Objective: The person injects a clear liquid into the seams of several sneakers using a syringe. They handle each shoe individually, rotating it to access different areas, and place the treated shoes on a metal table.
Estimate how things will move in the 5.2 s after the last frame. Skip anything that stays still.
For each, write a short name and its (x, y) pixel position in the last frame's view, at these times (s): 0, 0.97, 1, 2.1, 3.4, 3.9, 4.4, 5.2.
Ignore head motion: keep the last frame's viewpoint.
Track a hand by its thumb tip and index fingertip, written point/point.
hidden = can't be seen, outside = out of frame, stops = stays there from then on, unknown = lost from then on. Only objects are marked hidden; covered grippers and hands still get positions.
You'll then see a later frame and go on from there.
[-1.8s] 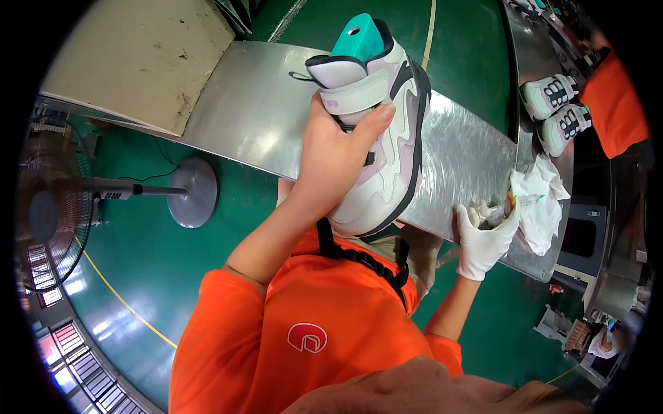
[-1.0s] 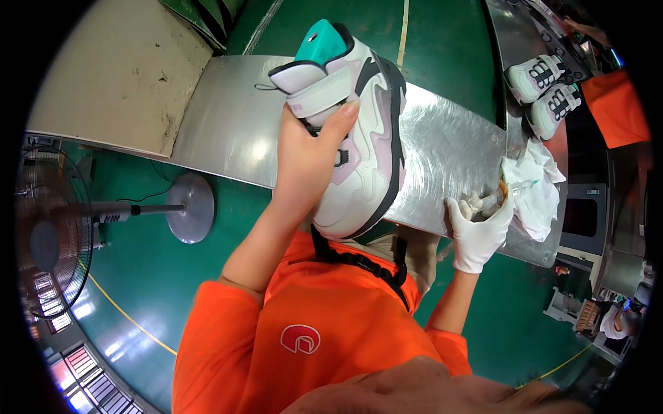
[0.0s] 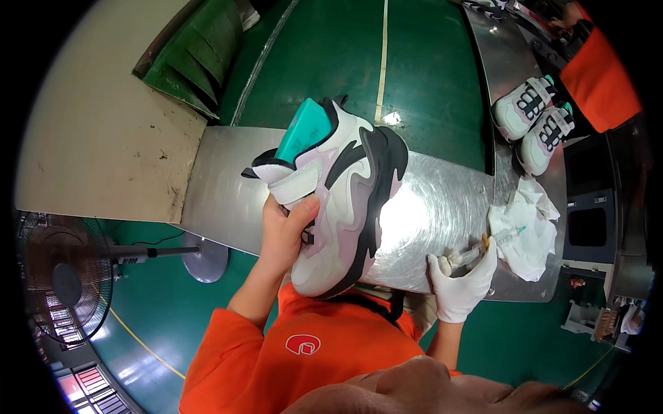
white and lilac sneaker: (337, 202) (482, 23) (492, 20) (543, 44) hidden hidden hidden hidden
white and lilac sneaker: (521, 108) (521, 108) (521, 108) (511, 102) (360, 251) (368, 254) stops
syringe with green tip: (485, 245) (494, 261) (494, 261) (498, 259) (502, 281) (482, 314) (472, 307) (476, 314)
left hand: (311, 199)/(307, 175) (485, 28)/(481, 7) (484, 37)/(484, 18) (506, 69)/(533, 85) (335, 288)/(345, 278) (339, 275)/(347, 273) stops
right hand: (436, 257)/(493, 237) (432, 276)/(471, 262) (432, 276)/(470, 262) (450, 289)/(501, 256) (482, 325)/(508, 271) (518, 370)/(490, 307) (516, 355)/(478, 303) (510, 348)/(478, 310)

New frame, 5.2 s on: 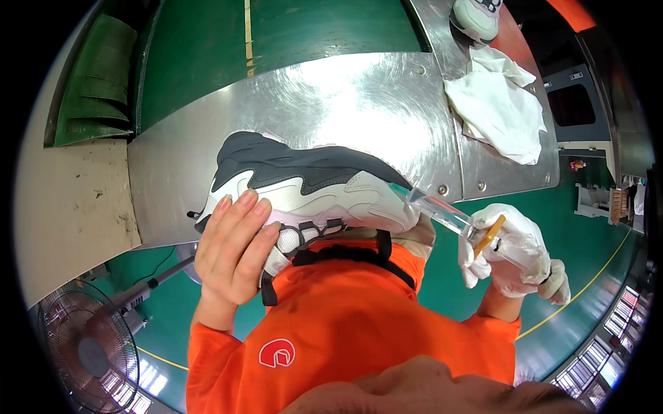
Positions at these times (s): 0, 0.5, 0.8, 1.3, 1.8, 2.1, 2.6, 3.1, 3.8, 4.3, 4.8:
white and lilac sneaker: (306, 197) (315, 197) (315, 195) (314, 196) (317, 189) (318, 189) (317, 190) (316, 190) (320, 191) (317, 190) (322, 180)
syringe with green tip: (466, 226) (475, 230) (474, 240) (500, 214) (504, 157) (490, 177) (485, 242) (476, 238) (477, 255) (466, 262) (443, 261)
left hand: (270, 233)/(273, 223) (278, 239)/(275, 229) (290, 241)/(274, 226) (282, 236)/(276, 223) (291, 232)/(275, 213) (291, 231)/(275, 214) (292, 235)/(276, 216) (292, 235)/(275, 218) (293, 238)/(281, 217) (282, 230)/(285, 214) (290, 218)/(286, 185)
right hand: (530, 264)/(469, 219) (527, 258)/(476, 218) (525, 272)/(472, 225) (522, 287)/(499, 201) (476, 196)/(503, 136) (461, 243)/(488, 175) (506, 282)/(488, 230) (528, 297)/(478, 223) (524, 299)/(473, 236) (499, 299)/(464, 247) (424, 363)/(435, 279)

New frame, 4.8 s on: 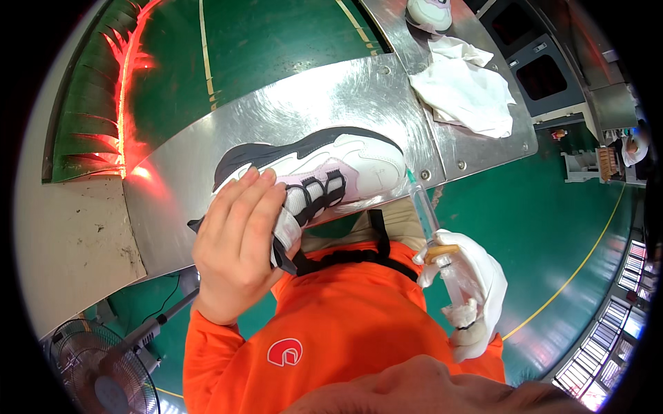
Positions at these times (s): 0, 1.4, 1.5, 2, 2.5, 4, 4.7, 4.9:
white and lilac sneaker: (309, 181) (304, 147) (303, 150) (318, 173) (275, 146) (279, 142) (285, 135) (291, 139)
syringe with green tip: (435, 238) (394, 213) (398, 212) (447, 147) (354, 82) (390, 136) (430, 117) (466, 85)
left hand: (285, 222)/(277, 188) (383, 130)/(372, 110) (381, 151)/(373, 133) (301, 121)/(304, 49) (219, 94)/(223, 61) (201, 83)/(215, 78) (212, 82)/(218, 72) (233, 81)/(229, 55)
right hand: (438, 341)/(431, 257) (396, 290)/(394, 218) (403, 286)/(396, 214) (507, 175)/(468, 132) (430, 94)/(378, 72) (448, 171)/(387, 130) (514, 180)/(452, 106) (528, 188)/(483, 90)

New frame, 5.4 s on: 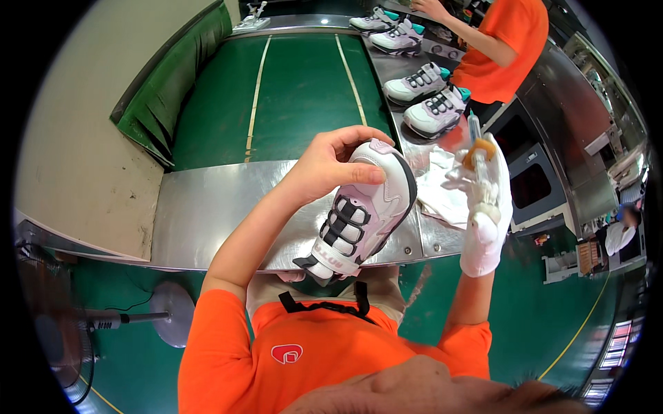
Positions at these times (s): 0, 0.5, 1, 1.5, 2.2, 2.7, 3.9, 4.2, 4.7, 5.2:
white and lilac sneaker: (363, 212) (400, 229) (413, 243) (395, 217) (390, 201) (329, 228) (328, 247) (328, 246) (328, 246) (334, 256)
syringe with green tip: (479, 155) (501, 168) (507, 182) (500, 186) (474, 210) (458, 230) (414, 249) (412, 255) (412, 255) (444, 218)
left hand: (382, 178)/(386, 143) (444, 195)/(429, 160) (463, 204)/(451, 170) (433, 180)/(425, 152) (422, 157)/(416, 138) (381, 191)/(385, 183) (367, 223)/(370, 214) (366, 223)/(370, 215) (364, 223)/(369, 214) (373, 232)/(373, 214)
right hand: (475, 205)/(485, 141) (501, 196)/(508, 158) (501, 207)/(516, 171) (498, 199)/(506, 173) (473, 234)/(479, 204) (450, 256)/(462, 225) (429, 261)/(415, 246) (426, 269)/(418, 252) (427, 273)/(417, 254) (456, 253)/(450, 218)

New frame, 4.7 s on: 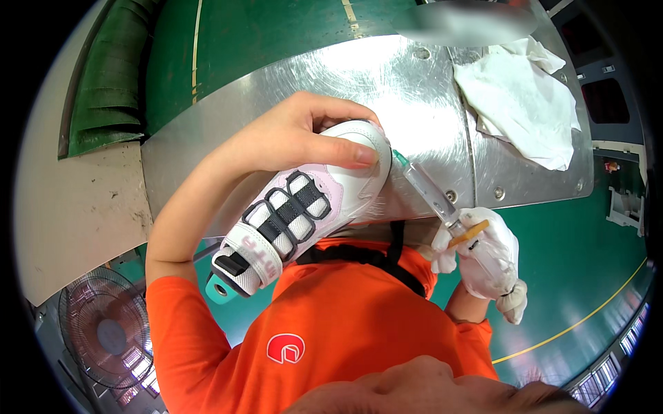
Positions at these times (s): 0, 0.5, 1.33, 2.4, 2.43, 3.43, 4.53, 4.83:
white and lilac sneaker: (304, 207) (298, 241) (202, 319) outside outside outside hidden hidden
syringe with green tip: (449, 215) (514, 166) (500, 38) (518, 149) (521, 142) (537, 152) (526, 146) (522, 145)
left hand: (361, 161)/(377, 136) (363, 193)/(372, 145) (240, 171)/(241, 106) outside outside outside unknown
right hand: (467, 254)/(458, 214) (521, 254)/(524, 161) (399, 81)/(518, 4) (452, 179)/(521, 144) (452, 177)/(520, 141) (469, 192)/(518, 169) (461, 179)/(518, 156) (448, 193)/(520, 156)

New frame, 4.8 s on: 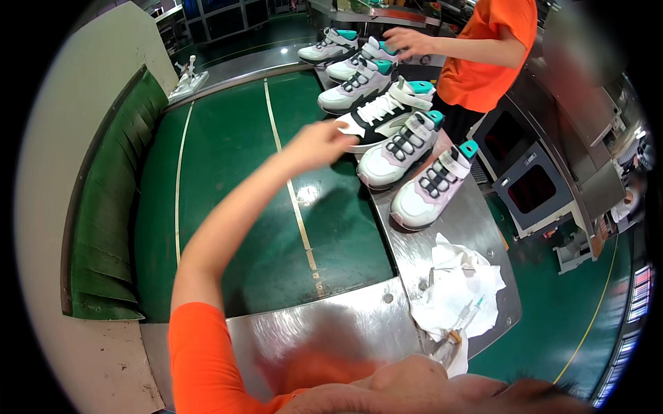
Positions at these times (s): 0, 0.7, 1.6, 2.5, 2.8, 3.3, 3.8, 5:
syringe with green tip: (459, 326) (459, 325) (469, 324) (465, 333) (459, 324) (449, 330) (442, 338) (416, 381)
black and white laced sneaker: (383, 116) (379, 111) (391, 147) (382, 149) (384, 142) (258, 280) (295, 333) (303, 389)
left hand: (354, 138)/(348, 126) (386, 121)/(371, 105) (377, 126)/(374, 118) (351, 115)/(352, 101) (382, 169)/(371, 135) (270, 318)/(226, 279) (313, 387)/(340, 369) outside
right hand: (411, 372)/(458, 333) (440, 350)/(450, 333) (433, 348)/(459, 328) (421, 363)/(455, 334) (407, 370)/(451, 331) (407, 355)/(456, 318) (413, 369)/(443, 323) (448, 410)/(422, 373)

